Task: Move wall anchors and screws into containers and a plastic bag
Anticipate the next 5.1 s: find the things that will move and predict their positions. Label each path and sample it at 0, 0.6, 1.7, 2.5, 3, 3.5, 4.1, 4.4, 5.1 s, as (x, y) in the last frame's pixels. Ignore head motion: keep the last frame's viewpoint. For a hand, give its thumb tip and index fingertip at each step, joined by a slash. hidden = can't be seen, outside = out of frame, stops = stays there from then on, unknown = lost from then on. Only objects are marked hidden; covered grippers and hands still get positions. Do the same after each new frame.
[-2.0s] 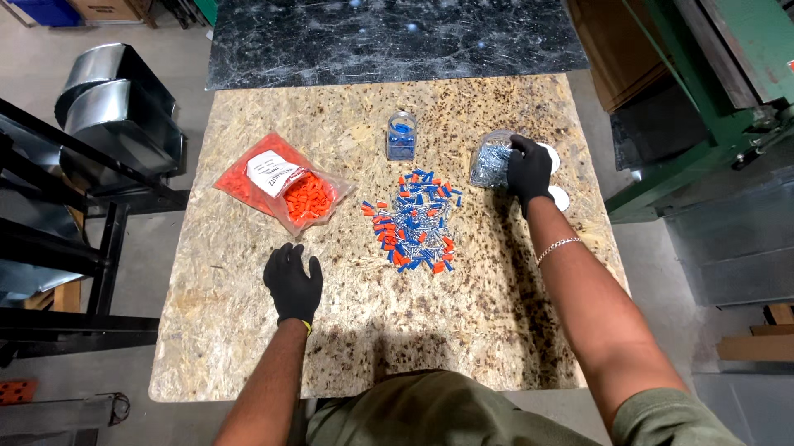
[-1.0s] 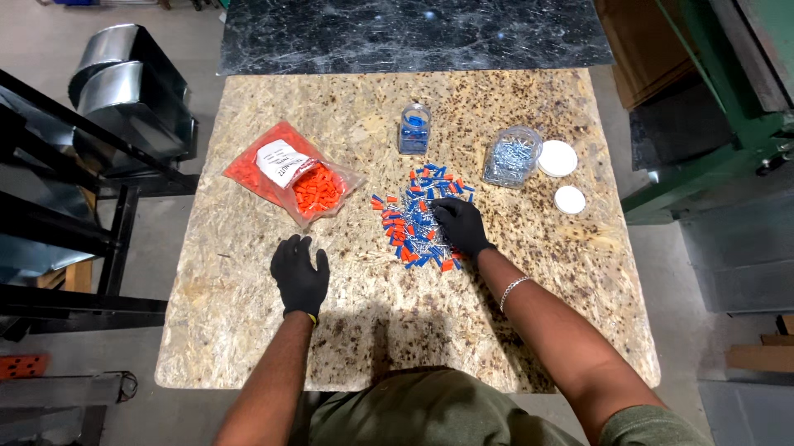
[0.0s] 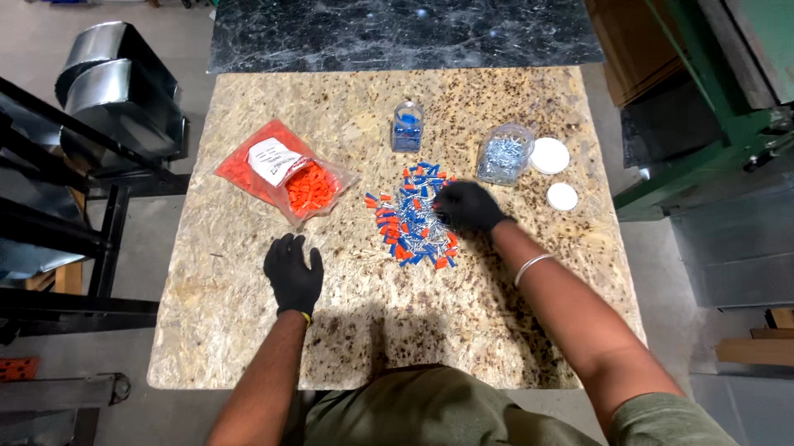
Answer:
small silver screw: hidden hidden hidden hidden (431, 198) (519, 138) hidden hidden hidden
right hand: (437, 201)/(436, 195) (426, 207)/(424, 206) (486, 150)/(484, 148) (422, 220)/(425, 217) (437, 196)/(429, 192) (519, 135)/(517, 135) (422, 213)/(416, 201) stops

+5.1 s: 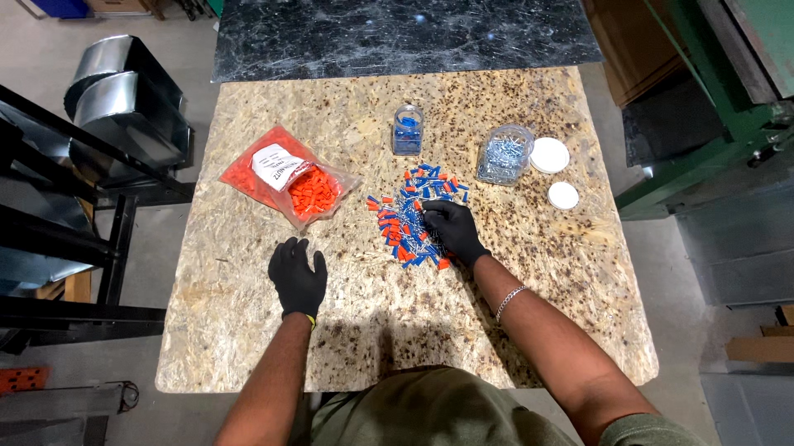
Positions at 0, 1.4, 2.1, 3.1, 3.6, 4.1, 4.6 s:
small silver screw: hidden hidden hidden hidden hidden (426, 208) (447, 195)
right hand: (427, 214)/(422, 205) (429, 204)/(425, 198) (423, 212)/(423, 208) (510, 140)/(514, 133) (428, 232)/(425, 217) (425, 212)/(425, 213) (454, 199)/(448, 187)

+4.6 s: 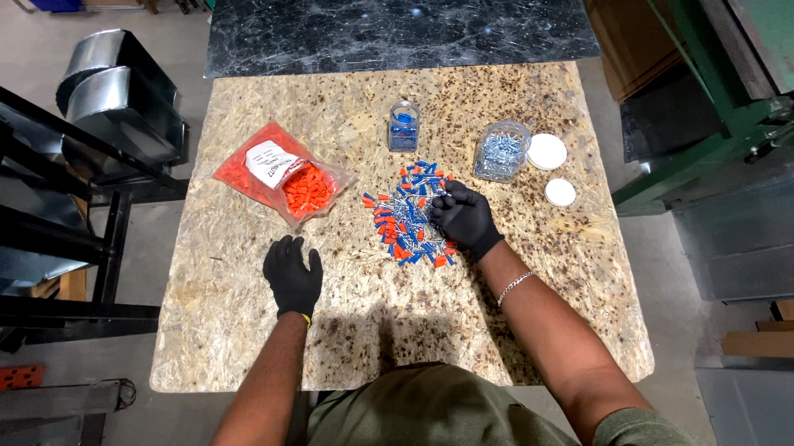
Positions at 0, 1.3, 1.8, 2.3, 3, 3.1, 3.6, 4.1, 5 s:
small silver screw: hidden hidden (422, 204) (447, 187) hidden hidden hidden hidden hidden
right hand: (451, 196)/(445, 184) (426, 201)/(429, 196) (427, 203)/(421, 200) (453, 186)/(446, 189) (454, 157)/(455, 155) (417, 198)/(416, 195) (399, 205)/(399, 200) (405, 210)/(403, 206) (518, 133)/(516, 123)

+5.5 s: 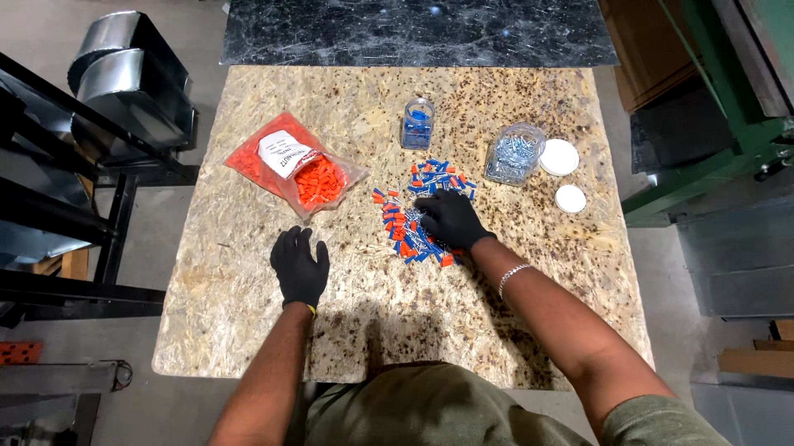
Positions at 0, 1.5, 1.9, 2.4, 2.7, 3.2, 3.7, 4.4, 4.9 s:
small silver screw: hidden hidden hidden hidden (422, 202) (458, 179) hidden hidden hidden
right hand: (423, 216)/(417, 206) (527, 128)/(528, 124) (420, 210)/(415, 207) (409, 216)/(415, 215) (427, 199)/(421, 196) (468, 172)/(466, 170) (495, 145)/(492, 142) (432, 209)/(422, 201) (444, 201)/(430, 192)

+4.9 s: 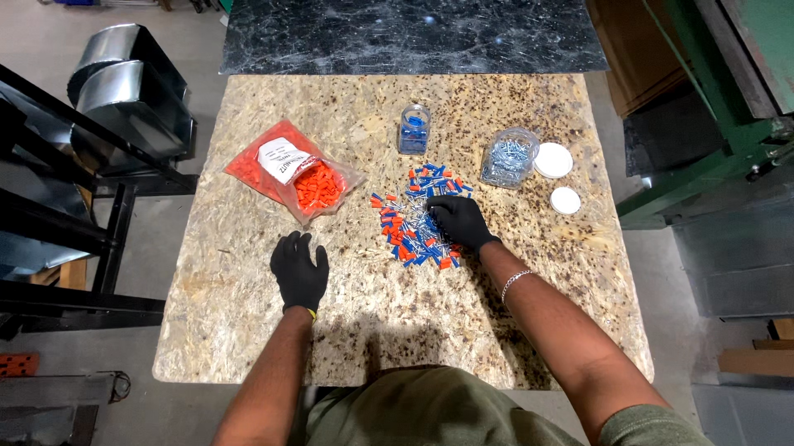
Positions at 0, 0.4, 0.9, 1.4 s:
small silver screw: (429, 206) (437, 200) (521, 143) hidden
right hand: (440, 204)/(427, 196) (444, 201)/(436, 197) (516, 152)/(521, 135) (434, 212)/(429, 210)

